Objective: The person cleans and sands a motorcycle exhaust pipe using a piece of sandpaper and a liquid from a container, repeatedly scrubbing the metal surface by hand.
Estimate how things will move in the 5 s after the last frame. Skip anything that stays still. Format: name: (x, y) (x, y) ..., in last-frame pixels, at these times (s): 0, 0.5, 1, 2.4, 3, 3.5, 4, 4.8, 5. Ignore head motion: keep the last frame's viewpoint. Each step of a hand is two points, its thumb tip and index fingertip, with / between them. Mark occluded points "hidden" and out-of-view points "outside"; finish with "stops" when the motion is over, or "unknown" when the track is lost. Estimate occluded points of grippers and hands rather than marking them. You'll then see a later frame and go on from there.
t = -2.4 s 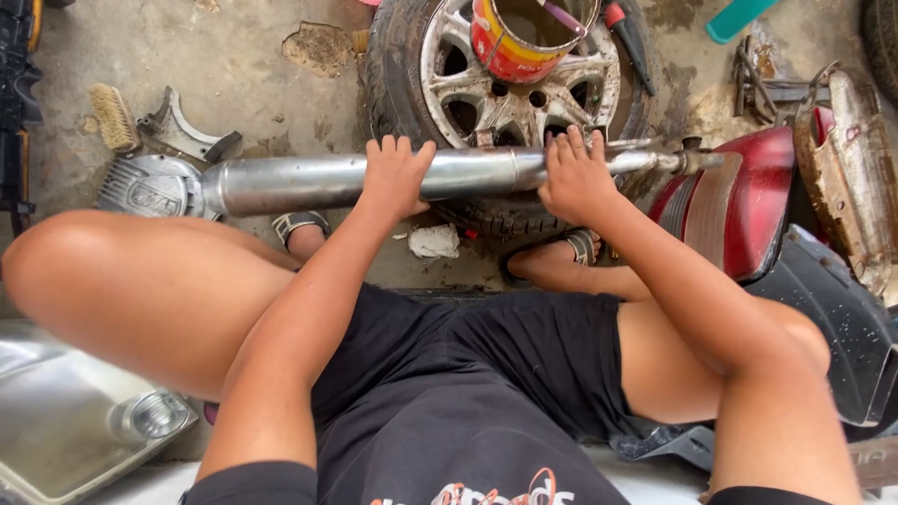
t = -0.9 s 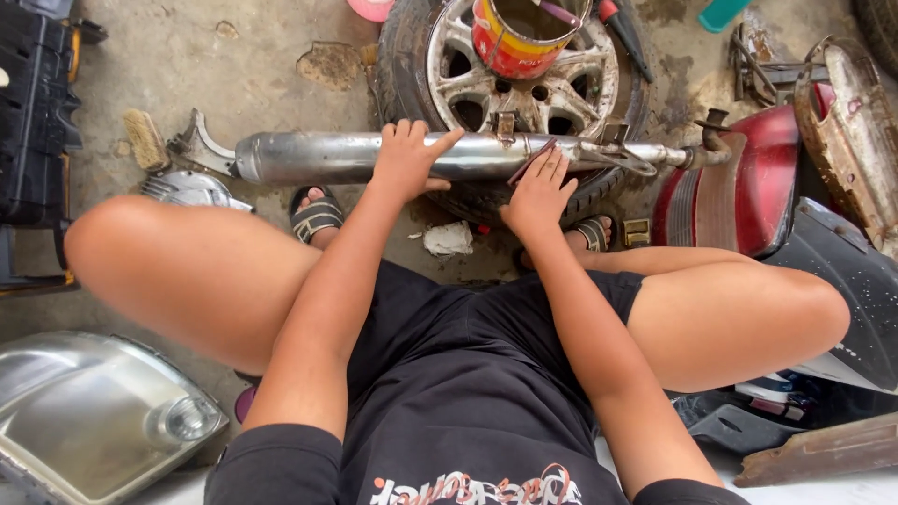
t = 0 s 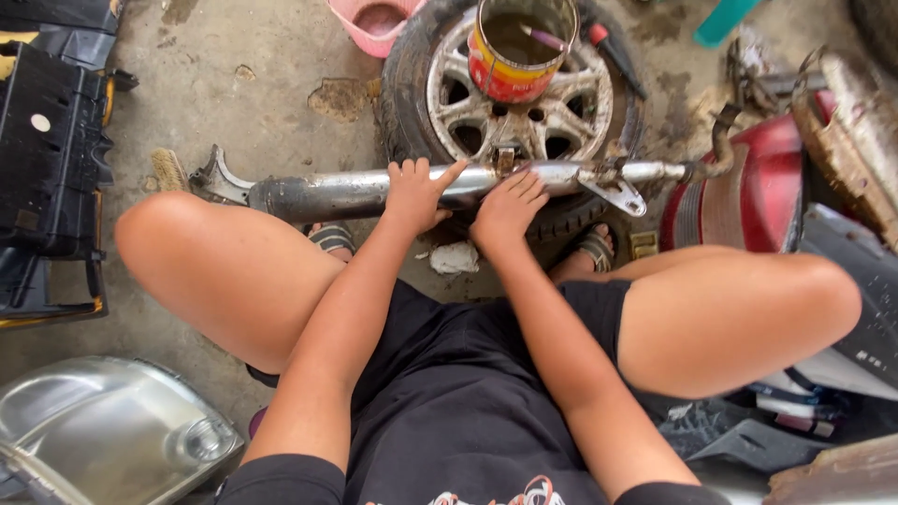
chrome motorcycle exhaust pipe: (470, 184) (469, 183) (470, 186) (468, 186) (460, 184) (494, 175) (463, 180) stops
folded reddish-brown sandpaper: (502, 181) (485, 189) (528, 168) (495, 189) (483, 191) (508, 168) (485, 183) (493, 175) (480, 182)
left hand: (449, 212)/(462, 157) (447, 216)/(462, 159) (448, 215)/(462, 161) (450, 217)/(460, 161) (448, 215)/(457, 156) (465, 196)/(456, 155) (448, 210)/(449, 162) stops
right hand: (502, 192)/(524, 169) (485, 203)/(501, 182) (512, 192)/(543, 164) (468, 248)/(510, 182) (485, 216)/(501, 184) (517, 180)/(523, 157) (482, 206)/(502, 169) (494, 195)/(510, 163) (481, 204)/(495, 168)

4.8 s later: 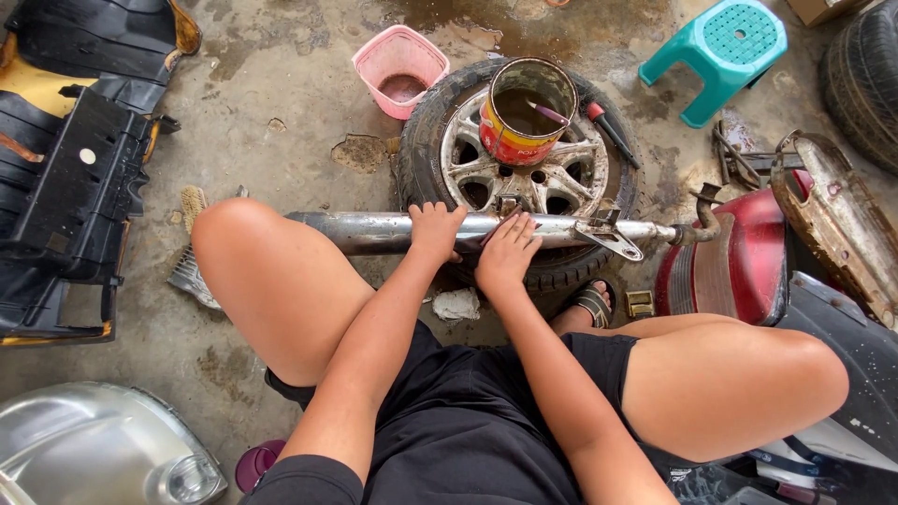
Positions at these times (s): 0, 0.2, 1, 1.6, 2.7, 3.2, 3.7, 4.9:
folded reddish-brown sandpaper: (500, 224) (487, 231) (483, 238) (484, 235) (504, 220) (490, 238) (492, 241) (508, 243)
right hand: (500, 243)/(516, 214) (488, 250)/(502, 218) (479, 265)/(495, 231) (489, 250)/(501, 222) (507, 237)/(520, 213) (495, 258)/(505, 229) (497, 274)/(510, 229) (528, 265)/(508, 224)

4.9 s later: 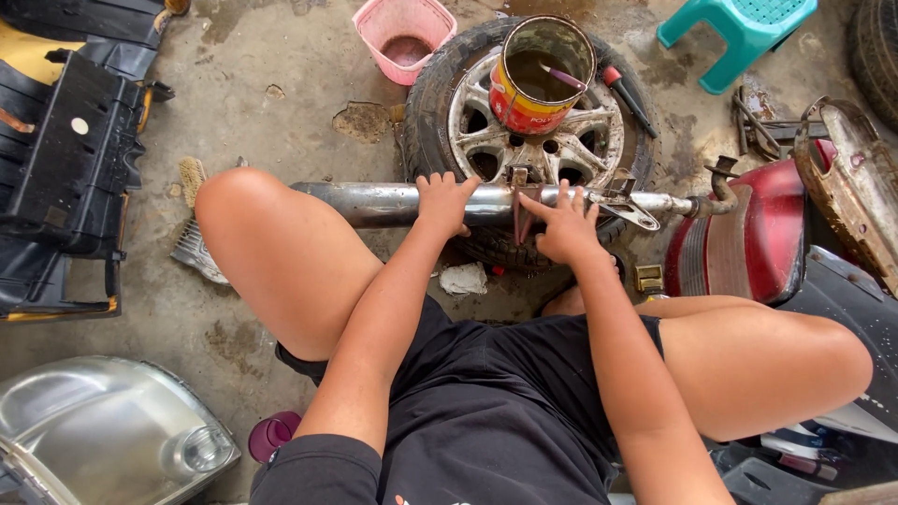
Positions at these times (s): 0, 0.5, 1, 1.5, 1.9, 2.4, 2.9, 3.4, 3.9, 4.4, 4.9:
folded reddish-brown sandpaper: (521, 216) (520, 215) (523, 204) (524, 204) (526, 203) (538, 208) (534, 202) (525, 198) (536, 197) (545, 220) (527, 199)
right hand: (542, 239)/(521, 196) (550, 239)/(514, 195) (557, 222)/(510, 189) (559, 220)/(509, 190) (563, 220)/(511, 191) (570, 227)/(526, 195) (558, 219)/(522, 188) (554, 216)/(509, 186) (563, 219)/(522, 191) (542, 210)/(537, 200) (523, 203)/(512, 196)

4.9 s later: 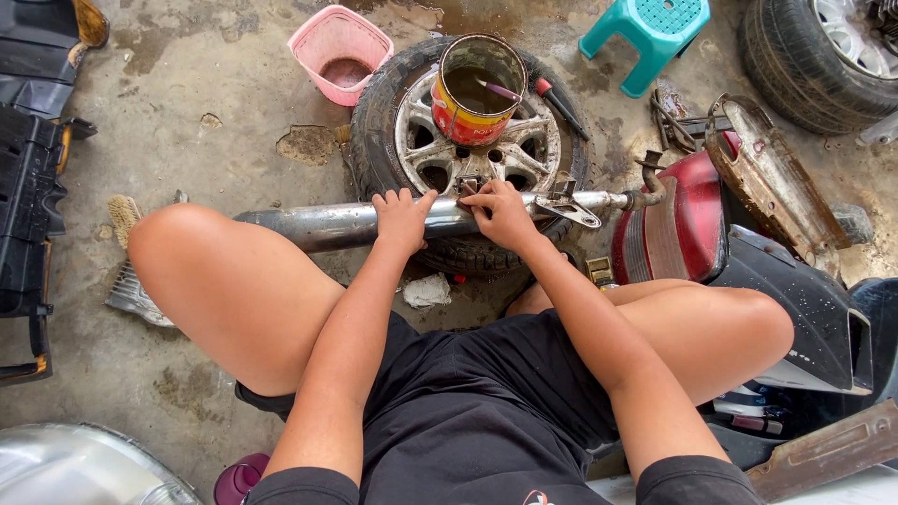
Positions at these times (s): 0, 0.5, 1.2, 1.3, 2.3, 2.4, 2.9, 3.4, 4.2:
folded reddish-brown sandpaper: (477, 205) (489, 204) (461, 196) (463, 192) (469, 193) (462, 194) (465, 194) (454, 194) (463, 195)
left hand: (425, 245)/(431, 189) (415, 241)/(433, 190) (416, 242)/(430, 192) (417, 244)/(432, 192) (417, 240)/(432, 192) (419, 242)/(434, 192) (425, 249)/(419, 198) stops
right hand: (474, 209)/(463, 203) (484, 216)/(478, 211) (457, 206)/(453, 200) (461, 205)/(458, 199) (471, 203)/(464, 198) (459, 203)/(453, 199) (465, 203)/(459, 202) (453, 202)/(450, 202) (464, 203)/(462, 209)

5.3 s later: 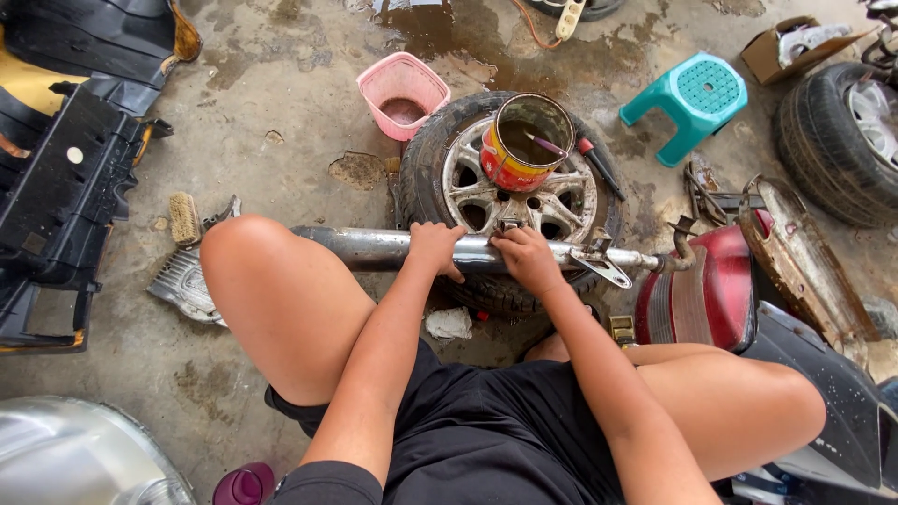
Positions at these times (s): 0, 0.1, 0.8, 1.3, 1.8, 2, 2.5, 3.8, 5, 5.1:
right hand: (500, 244)/(497, 246) (504, 244)/(499, 246) (507, 243)/(503, 245) (492, 242)/(486, 243) (504, 243)/(500, 244) (493, 245)/(488, 247) (490, 241)/(485, 247) (481, 268)/(489, 235) (478, 278)/(482, 238) (479, 282)/(480, 237)

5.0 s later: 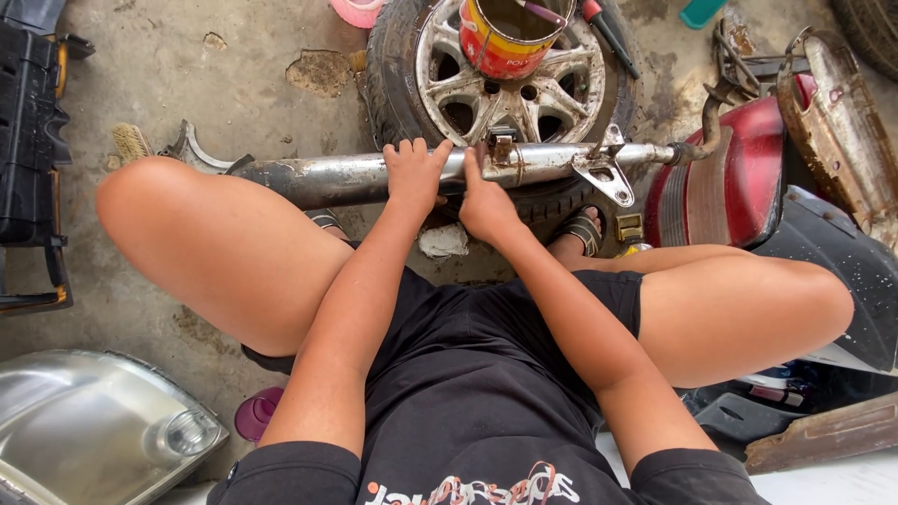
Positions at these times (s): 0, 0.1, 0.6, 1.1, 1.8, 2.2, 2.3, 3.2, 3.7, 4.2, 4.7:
folded reddish-brown sandpaper: (477, 156) (477, 149) (474, 158) (474, 167) (464, 159) (470, 155) (472, 149) (475, 157) (497, 167) (513, 157) (513, 147)
right hand: (466, 196)/(467, 148) (467, 201)/(465, 147) (458, 204)/(464, 153) (475, 186)/(477, 162) (467, 182)/(480, 155) (479, 184)/(482, 146) (473, 174)/(486, 144) (477, 186)/(493, 150) (491, 202)/(512, 167) (502, 179)/(528, 157) (505, 172)/(525, 145)

